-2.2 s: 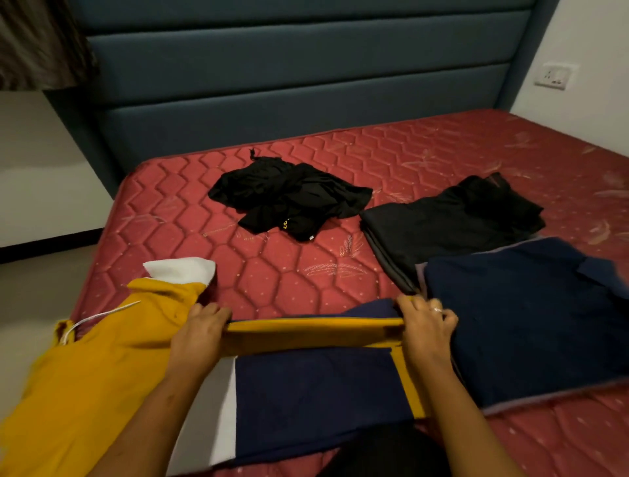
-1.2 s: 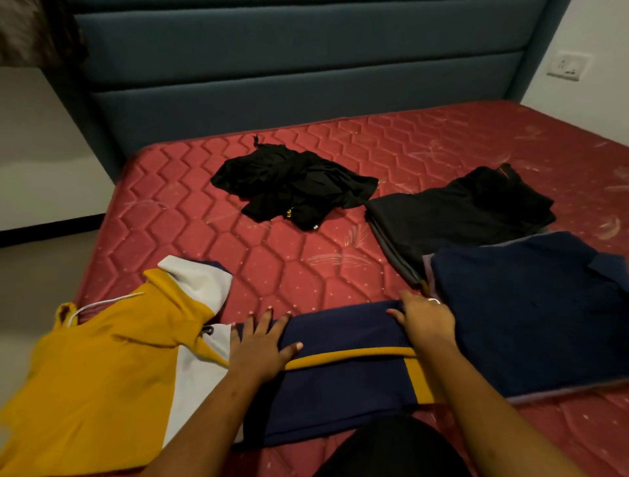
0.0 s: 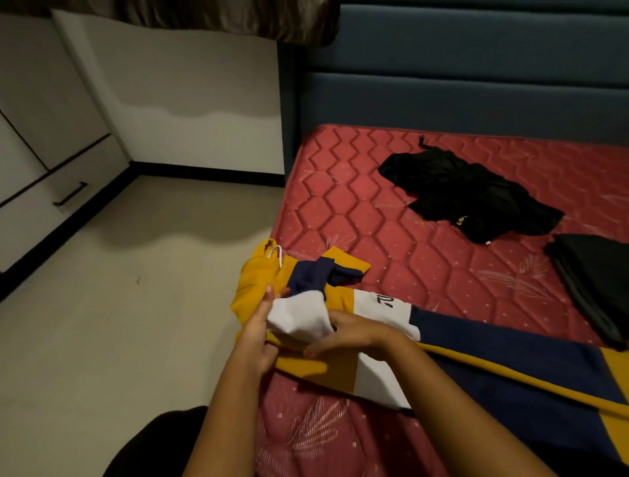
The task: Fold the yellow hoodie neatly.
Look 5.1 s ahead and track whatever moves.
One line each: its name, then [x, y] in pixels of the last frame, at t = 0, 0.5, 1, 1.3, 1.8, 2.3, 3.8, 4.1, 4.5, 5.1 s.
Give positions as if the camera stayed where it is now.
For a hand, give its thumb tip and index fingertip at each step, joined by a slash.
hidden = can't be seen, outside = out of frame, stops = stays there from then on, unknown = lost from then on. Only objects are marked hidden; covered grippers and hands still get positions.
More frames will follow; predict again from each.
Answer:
yellow, white and navy hoodie: [378, 339] [388, 349] [373, 364] [368, 357] [385, 359] [403, 362] [409, 357] [403, 356] [410, 356] [415, 353]
left hand: [277, 285]/[292, 293] [312, 337]/[284, 336] [286, 309]/[290, 288] [284, 286]/[292, 270] [343, 295]/[323, 271] [394, 350]/[409, 313] [503, 366]/[500, 335] [486, 379]/[478, 333] [503, 402]/[517, 351] [500, 366]/[520, 361]
right hand: [303, 351]/[293, 326] [309, 308]/[314, 292] [344, 279]/[332, 303] [312, 284]/[348, 272] [438, 237]/[439, 233] outside/[574, 319] [619, 355]/[625, 323] [593, 361]/[606, 335] [612, 356]/[589, 326] outside/[609, 334]

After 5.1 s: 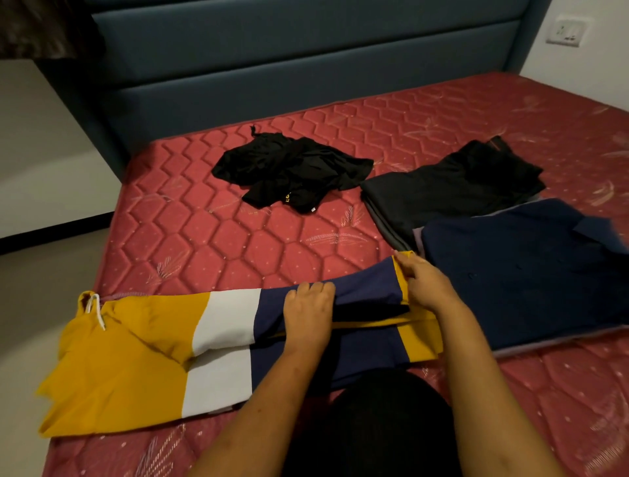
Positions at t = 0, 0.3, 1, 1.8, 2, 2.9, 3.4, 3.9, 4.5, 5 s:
yellow, white and navy hoodie: [241, 346] [242, 350] [240, 354] [251, 343] [236, 349] [233, 351] [189, 356] [183, 355] [179, 354] [190, 348]
left hand: [318, 322]/[325, 311] [288, 357]/[299, 341] [320, 341]/[329, 313] [249, 331]/[216, 296] [200, 339]/[172, 302] [325, 330]/[314, 302] [217, 311]/[242, 302] [249, 341]/[230, 312] [87, 386]/[64, 388] [65, 368]/[93, 366]
right hand: [409, 283]/[393, 255] [413, 281]/[411, 267] [372, 295]/[382, 271] [330, 288]/[356, 263] [308, 308]/[327, 283] [382, 305]/[434, 303] [255, 304]/[275, 259] [238, 344]/[249, 304] [163, 369]/[174, 323] [70, 406]/[85, 361]

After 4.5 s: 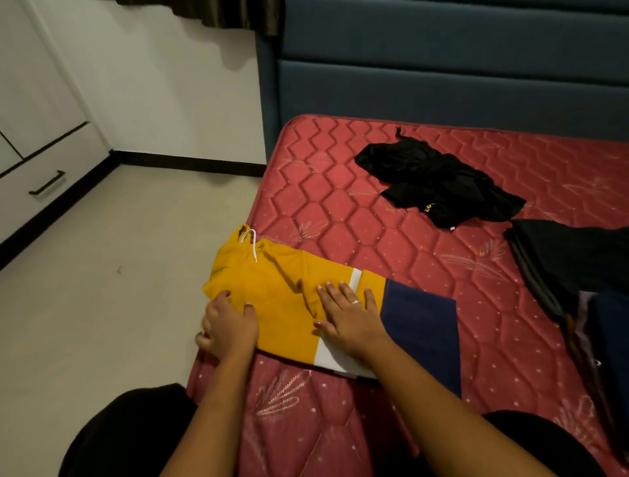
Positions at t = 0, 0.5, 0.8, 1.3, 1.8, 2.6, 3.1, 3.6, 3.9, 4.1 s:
yellow, white and navy hoodie: [319, 310] [322, 307] [320, 297] [361, 323] [379, 327] [374, 324] stops
left hand: [244, 302]/[225, 295] [226, 280]/[236, 287] [229, 257]/[232, 254] [381, 355]/[401, 319] [405, 329]/[387, 290] [408, 371]/[425, 319] [404, 368]/[397, 307] [388, 332]/[366, 293] [398, 315]/[390, 286] [408, 335]/[390, 293]
right hand: [316, 317]/[321, 282] [228, 312]/[239, 281] [240, 299]/[245, 268] [464, 279]/[433, 284] [451, 329]/[453, 298] [440, 290]/[448, 283] [409, 308]/[403, 302] [414, 314]/[403, 299] [414, 304]/[412, 283] [413, 305]/[418, 288]

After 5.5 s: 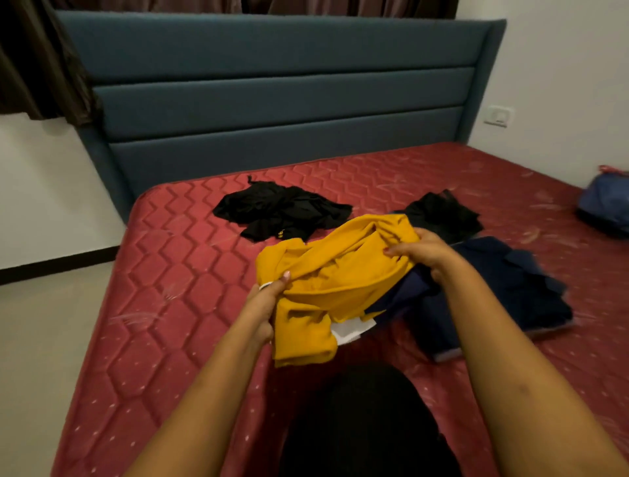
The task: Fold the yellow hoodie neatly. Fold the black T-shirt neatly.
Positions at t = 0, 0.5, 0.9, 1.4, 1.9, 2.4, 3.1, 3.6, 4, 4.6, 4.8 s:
yellow, white and navy hoodie: [339, 285] [582, 387] [597, 426] [577, 425] [475, 384] stops
black T-shirt with lettering: [281, 220] [281, 220] [281, 220] [281, 220] [281, 220] [281, 220] [281, 220] [260, 243] [218, 294] [182, 371] [219, 324]
left hand: [304, 269]/[295, 278] [520, 382]/[512, 380] [536, 402]/[527, 348] [561, 442]/[524, 369] [514, 381]/[499, 334] [278, 269]/[255, 239] [236, 260]/[227, 249] [246, 300]/[230, 273] [196, 327]/[193, 294] [80, 230]/[69, 206] [37, 164]/outside
right hand: [390, 255]/[396, 238] [611, 358]/[626, 333] [605, 365]/[618, 342] [553, 358]/[579, 352] [531, 327]/[562, 316] [308, 264]/[321, 240] [277, 242]/[287, 222] [254, 281]/[255, 282] [197, 337]/[198, 344] [219, 358]/[214, 303] [267, 266]/[276, 198]

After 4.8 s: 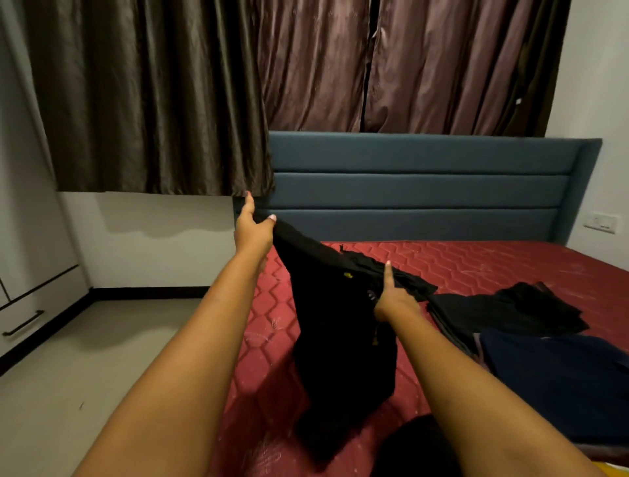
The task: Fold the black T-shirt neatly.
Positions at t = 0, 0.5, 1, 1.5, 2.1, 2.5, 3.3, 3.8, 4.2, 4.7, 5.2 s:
black T-shirt with lettering: [339, 339] [299, 327] [269, 362] [284, 338] [282, 349] [278, 334] [285, 324] [294, 316] [312, 338] [314, 344] [311, 347]
left hand: [273, 215]/[247, 191] [230, 281]/[197, 270] [303, 352]/[299, 324] [271, 268]/[274, 263] [297, 283]/[298, 265] [273, 212]/[268, 220] [225, 260]/[228, 244] [199, 233]/[208, 220] [223, 267]/[239, 269] [340, 375]/[335, 360] [317, 394]/[315, 387]
right hand: [379, 305]/[393, 256] [379, 325]/[384, 331] [299, 321]/[305, 319] [315, 359]/[322, 364] [312, 291]/[300, 277] [318, 319]/[308, 313] [389, 276]/[373, 263] [387, 273]/[371, 263] [391, 304]/[374, 291] [341, 379]/[339, 354] [353, 398]/[338, 371]

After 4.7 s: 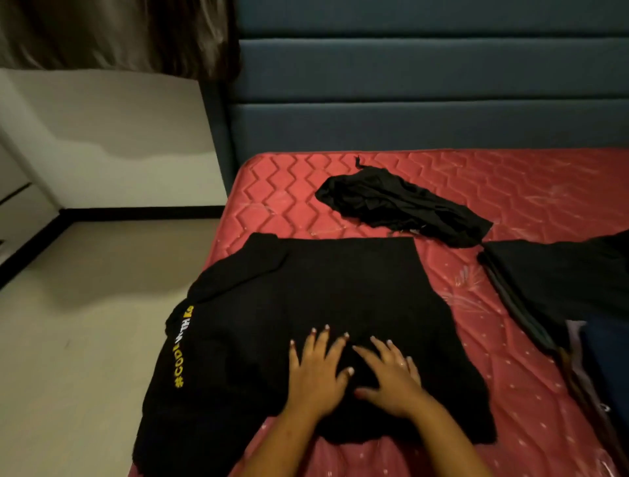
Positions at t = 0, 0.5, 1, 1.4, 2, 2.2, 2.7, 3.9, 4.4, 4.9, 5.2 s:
black T-shirt with lettering: [314, 325] [309, 339] [306, 371] [311, 356] [308, 326] [310, 330] [321, 340] [255, 378] [285, 357] [286, 357] [297, 345]
left hand: [353, 379]/[345, 347] [316, 420]/[314, 401] outside/[291, 443] [195, 397]/[222, 385] [355, 365]/[360, 330] [384, 387]/[375, 343] [398, 432]/[415, 404] [116, 394]/[104, 433] [108, 435]/[111, 391] [209, 434]/[207, 384] [252, 434]/[251, 397]
right hand: [354, 382]/[351, 339] [371, 421]/[350, 374] [458, 445]/[445, 425] [451, 405]/[439, 403] [417, 351]/[443, 322] [447, 360]/[450, 321] [529, 368]/[526, 342] [179, 449]/[165, 445] [215, 352]/[227, 313] [278, 420]/[269, 382] [466, 378]/[453, 353]

